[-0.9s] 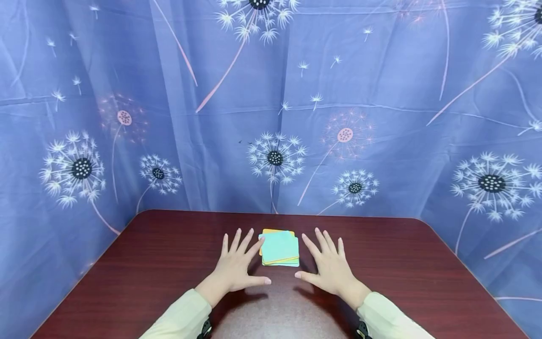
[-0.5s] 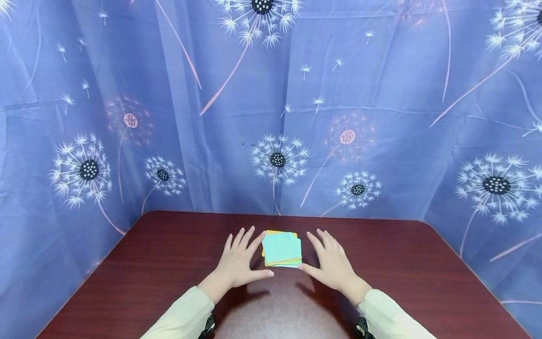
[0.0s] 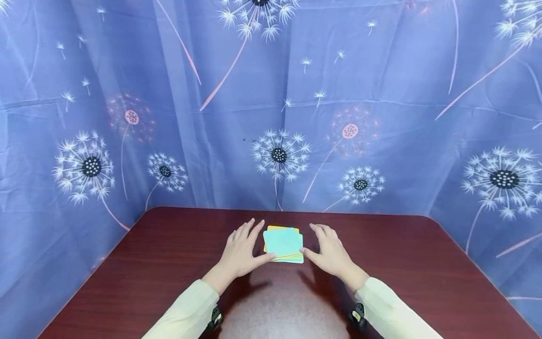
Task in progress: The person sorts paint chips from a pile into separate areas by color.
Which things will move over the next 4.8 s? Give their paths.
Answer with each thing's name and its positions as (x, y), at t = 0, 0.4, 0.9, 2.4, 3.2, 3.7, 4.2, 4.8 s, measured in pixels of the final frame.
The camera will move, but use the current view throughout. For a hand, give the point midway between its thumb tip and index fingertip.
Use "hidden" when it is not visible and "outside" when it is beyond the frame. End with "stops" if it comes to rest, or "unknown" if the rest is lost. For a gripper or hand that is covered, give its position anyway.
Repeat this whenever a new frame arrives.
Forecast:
left hand: (272, 238) (268, 230) (263, 225) stops
right hand: (309, 237) (311, 228) (310, 225) (303, 226) stops

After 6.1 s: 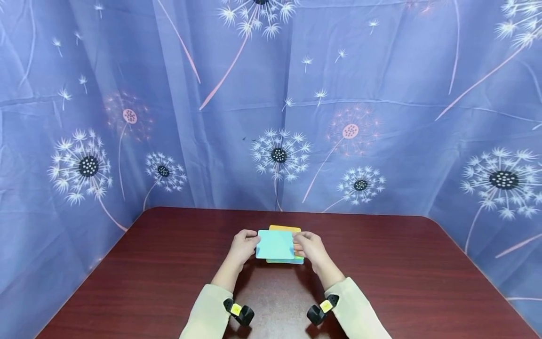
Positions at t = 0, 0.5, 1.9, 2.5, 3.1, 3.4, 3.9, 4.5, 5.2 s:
light blue paint chip: (275, 245) (258, 252) (230, 262) stops
left hand: (261, 235) (245, 240) (218, 248) (222, 240) (243, 231) (259, 230) (269, 225) (274, 231) (275, 231)
right hand: (297, 236) (281, 245) (250, 257) (260, 246) (287, 229) (297, 228) (301, 228) (300, 232) (301, 234)

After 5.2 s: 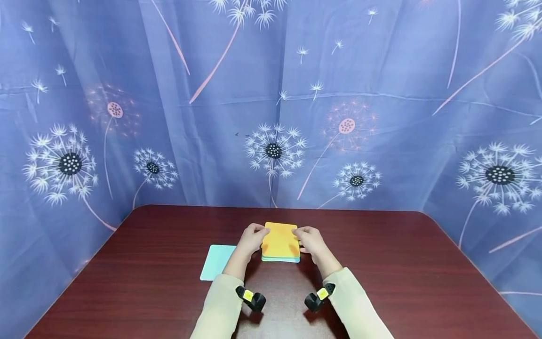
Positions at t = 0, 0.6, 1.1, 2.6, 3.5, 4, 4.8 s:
yellow paint chip: (280, 240) (281, 240) (280, 248) (278, 281) stops
left hand: (270, 229) (268, 227) (265, 232) (263, 264) (265, 253) (270, 235) (275, 229)
right hand: (296, 231) (299, 230) (302, 237) (301, 270) (309, 258) (308, 239) (301, 230)

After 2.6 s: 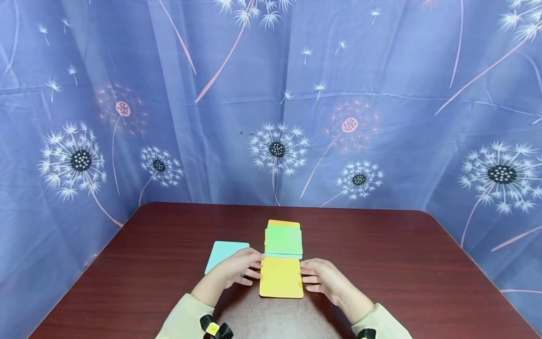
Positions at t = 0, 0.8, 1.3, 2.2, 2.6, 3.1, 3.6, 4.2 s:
left hand: (266, 260) (268, 250) (273, 232) (278, 227) (278, 228) (277, 229) stops
right hand: (304, 266) (311, 255) (311, 236) (303, 227) (301, 231) (301, 231) (301, 230) (303, 236)

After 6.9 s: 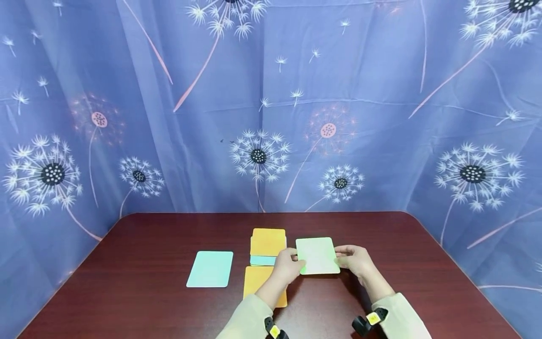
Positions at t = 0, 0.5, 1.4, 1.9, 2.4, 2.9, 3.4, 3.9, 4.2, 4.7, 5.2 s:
yellow paint chip: (269, 242) (269, 242) (269, 242) (269, 242) (269, 242) (259, 237) stops
left hand: (304, 258) (307, 260) (301, 250) (275, 234) (258, 231) (257, 233) (258, 235) (259, 236) (258, 236) (257, 244) (256, 243)
right hand: (337, 256) (338, 261) (336, 255) (315, 244) (298, 236) (285, 235) (286, 237) stops

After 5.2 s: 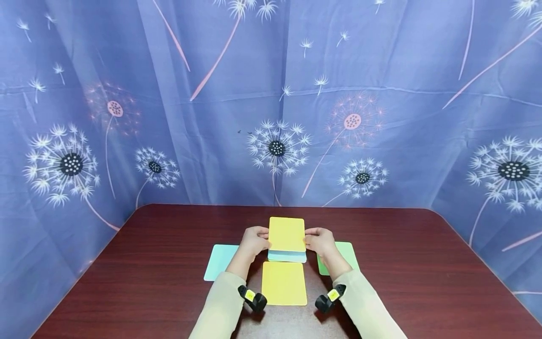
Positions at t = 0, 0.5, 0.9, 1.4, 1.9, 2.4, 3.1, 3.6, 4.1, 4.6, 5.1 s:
yellow paint chip: (287, 234) (288, 233) (286, 241) (285, 251) (284, 263) (284, 274) (284, 279) (284, 282) stops
left hand: (273, 238) (273, 235) (271, 241) (270, 252) (268, 264) (267, 274) (267, 278) (266, 280) (266, 281) (269, 260) (273, 238)
right hand: (308, 236) (307, 235) (307, 241) (307, 250) (305, 264) (307, 275) (307, 280) (306, 281) (306, 280) (313, 258) (311, 238)

